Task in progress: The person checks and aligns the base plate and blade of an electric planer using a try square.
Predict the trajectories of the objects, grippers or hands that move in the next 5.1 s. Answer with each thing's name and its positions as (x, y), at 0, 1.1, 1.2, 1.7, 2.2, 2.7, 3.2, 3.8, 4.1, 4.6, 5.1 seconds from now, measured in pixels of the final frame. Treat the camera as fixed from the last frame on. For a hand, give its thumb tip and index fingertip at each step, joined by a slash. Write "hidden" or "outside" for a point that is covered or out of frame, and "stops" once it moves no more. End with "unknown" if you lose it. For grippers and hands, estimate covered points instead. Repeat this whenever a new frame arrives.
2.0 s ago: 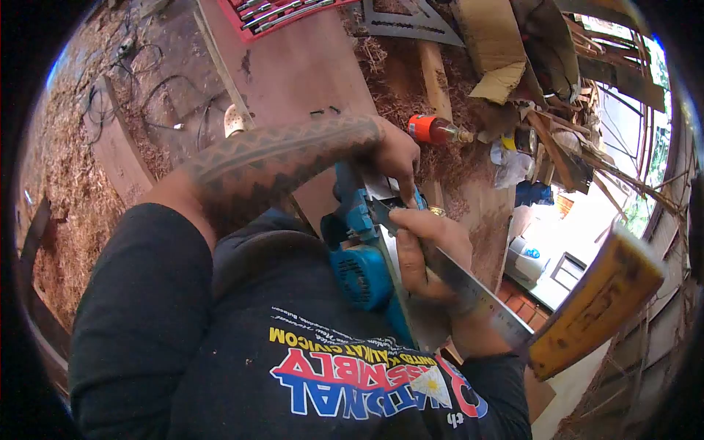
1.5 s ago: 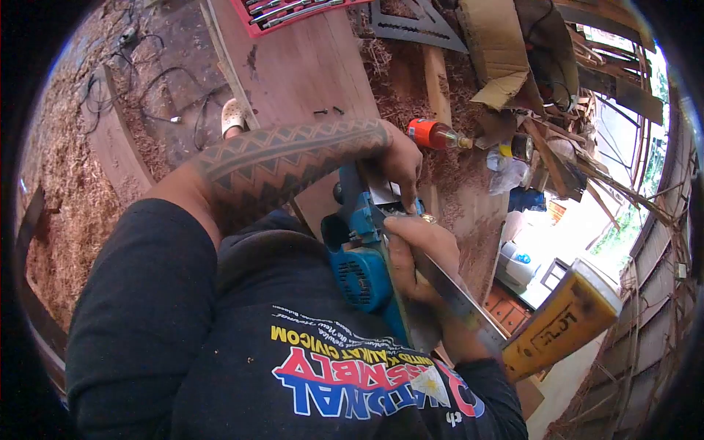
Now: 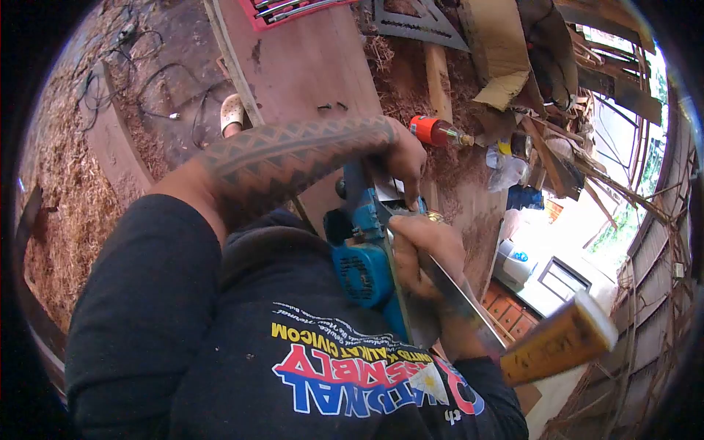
teal electric planer: (383, 253) (382, 255) (384, 255) (393, 245) (394, 251) (381, 244) (388, 244) (384, 221) (375, 207) (376, 191) (385, 191)
try square with yellow handle: (471, 312) (474, 312) (486, 318) (577, 230) (415, 123) (424, 129) (351, 89) (252, 174) (301, 187) (321, 174) (341, 172)
left hand: (410, 208)/(397, 187) (411, 209)/(398, 188) (409, 207)/(397, 186) (409, 208)/(397, 183) (414, 133)/(430, 113) (405, 147)/(421, 127) (326, 143)/(337, 89) (221, 305)/(249, 202) (263, 279)/(296, 237) (283, 257)/(303, 228) (309, 244)/(318, 220)
right hand: (394, 242)/(400, 217) (398, 235)/(395, 225) (405, 240)/(405, 229) (509, 201)/(512, 188) (429, 165)/(443, 143) (452, 168)/(463, 152) (429, 232)/(415, 195) (417, 218)/(442, 186) (408, 214)/(445, 190) (444, 203)/(446, 186) (443, 204)/(447, 181)

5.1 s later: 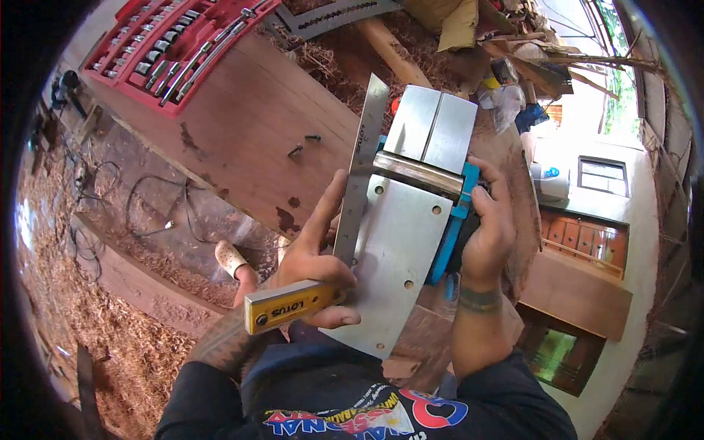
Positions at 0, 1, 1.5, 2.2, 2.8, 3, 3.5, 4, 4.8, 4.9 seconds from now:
left hand: (359, 321)/(354, 287) (365, 318)/(362, 275) (361, 317)/(360, 274) (358, 318)/(354, 279) stops
right hand: (482, 190)/(470, 160) (484, 186)/(472, 155) (481, 195)/(471, 156) (478, 208)/(473, 157) (479, 208)/(475, 158) (478, 208)/(473, 159) (478, 208)/(473, 160) (480, 204)/(474, 158) (481, 197)/(474, 159) (481, 197)/(474, 158)

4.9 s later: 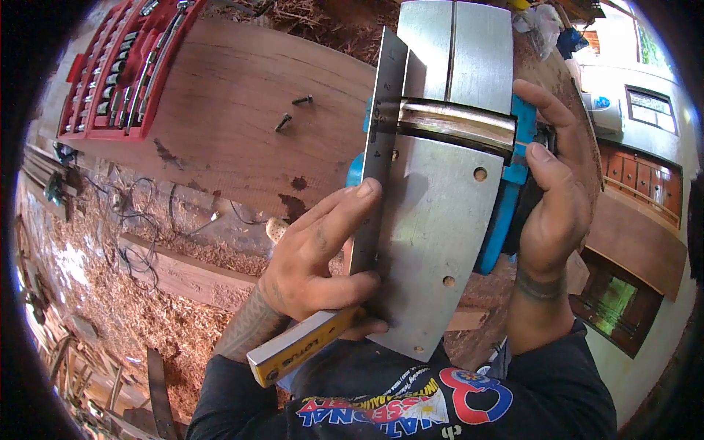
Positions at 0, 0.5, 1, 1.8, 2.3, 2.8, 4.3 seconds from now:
right hand: (543, 147)/(523, 85) (542, 148)/(522, 87) (544, 150)/(517, 91) (543, 152)/(514, 89) (545, 169)/(516, 87) (542, 161)/(516, 89) (542, 149)/(517, 87)

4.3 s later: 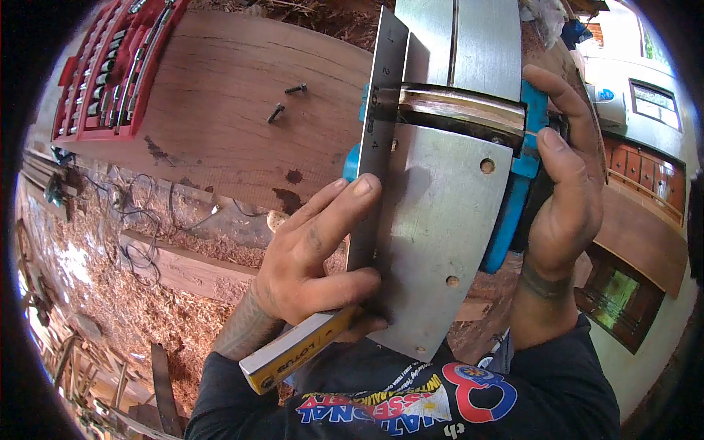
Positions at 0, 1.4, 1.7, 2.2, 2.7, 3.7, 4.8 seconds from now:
teal electric planer: (449, 170) (452, 176) (450, 179) (486, 254) (522, 257) (529, 264) (529, 256)
try square with yellow handle: (365, 207) (369, 234) (442, 354) (555, 284) (608, 186) (614, 160) hidden
left hand: (381, 320)/(370, 276) (379, 341)/(399, 334) (421, 397)/(470, 400) (432, 369)/(387, 275) (528, 373)/(509, 336) (522, 220)/(497, 162) (485, 192)/(476, 153)
right hand: (554, 140)/(525, 73) (555, 137)/(538, 79) (557, 135)/(581, 70) (598, 161)/(608, 146) (554, 134)/(527, 98) (539, 140)/(541, 135) (631, 311)/(628, 300)

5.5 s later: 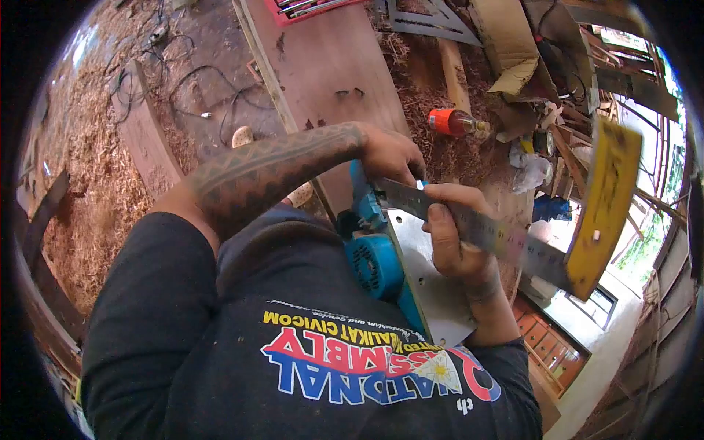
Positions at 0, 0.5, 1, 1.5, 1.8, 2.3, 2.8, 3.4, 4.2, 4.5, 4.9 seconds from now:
teal electric planer: (400, 253) (396, 244) (400, 244) (399, 245) (401, 245) (400, 246) (399, 247) (400, 245) (425, 257) (438, 281) (400, 236)
try square with yellow handle: (523, 249) (484, 273) (498, 284) (488, 272) (494, 292) (487, 283) (483, 273) (501, 282) (451, 201) (454, 239) (434, 167)
left hand: (411, 193)/(414, 185) (416, 198)/(412, 189) (415, 202)/(414, 188) (416, 202)/(414, 188) (416, 202)/(414, 189) (416, 201)/(414, 188) (417, 201)/(415, 189) (415, 201)/(413, 188) (413, 189)/(453, 137) (412, 249)/(463, 157) (398, 233)/(403, 202)
right hand: (433, 206)/(429, 189) (408, 214)/(398, 200) (412, 218)/(404, 203) (408, 216)/(401, 204) (412, 221)/(405, 208) (411, 219)/(409, 205) (412, 217)/(406, 206) (411, 218)/(407, 208) (477, 190)/(479, 154) (471, 199)/(485, 168) (441, 186)/(451, 177)

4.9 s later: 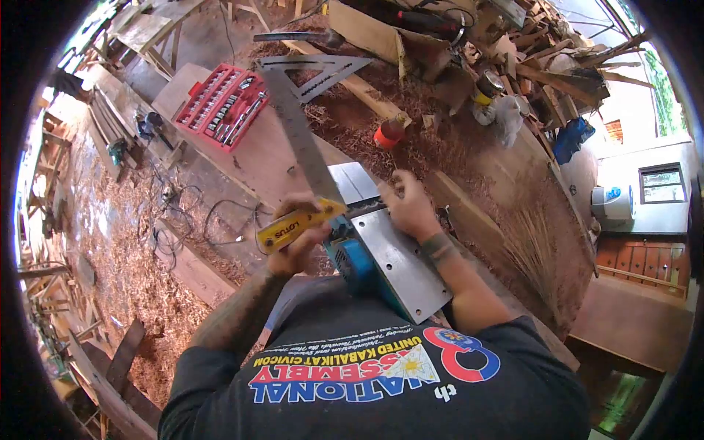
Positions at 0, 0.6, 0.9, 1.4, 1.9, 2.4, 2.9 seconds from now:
teal electric planer: (385, 242) (395, 231) (380, 230) (356, 238) (350, 228) (355, 227) (357, 228)
try square with yellow handle: (317, 176) (343, 159) (330, 166) (312, 219) (308, 233) (325, 240) (328, 251)
left hand: (323, 230)/(316, 209) (350, 197)/(345, 185) (334, 207)/(330, 196) (304, 256)/(304, 238) (315, 280)/(302, 256) (319, 286)/(320, 256) (325, 292)/(325, 266)
right hand: (386, 185)/(398, 173) (423, 184)/(409, 183) (419, 188)/(411, 181) (393, 197)/(390, 183) (393, 188)/(385, 181) (393, 195)/(385, 181) (393, 186)/(386, 181)

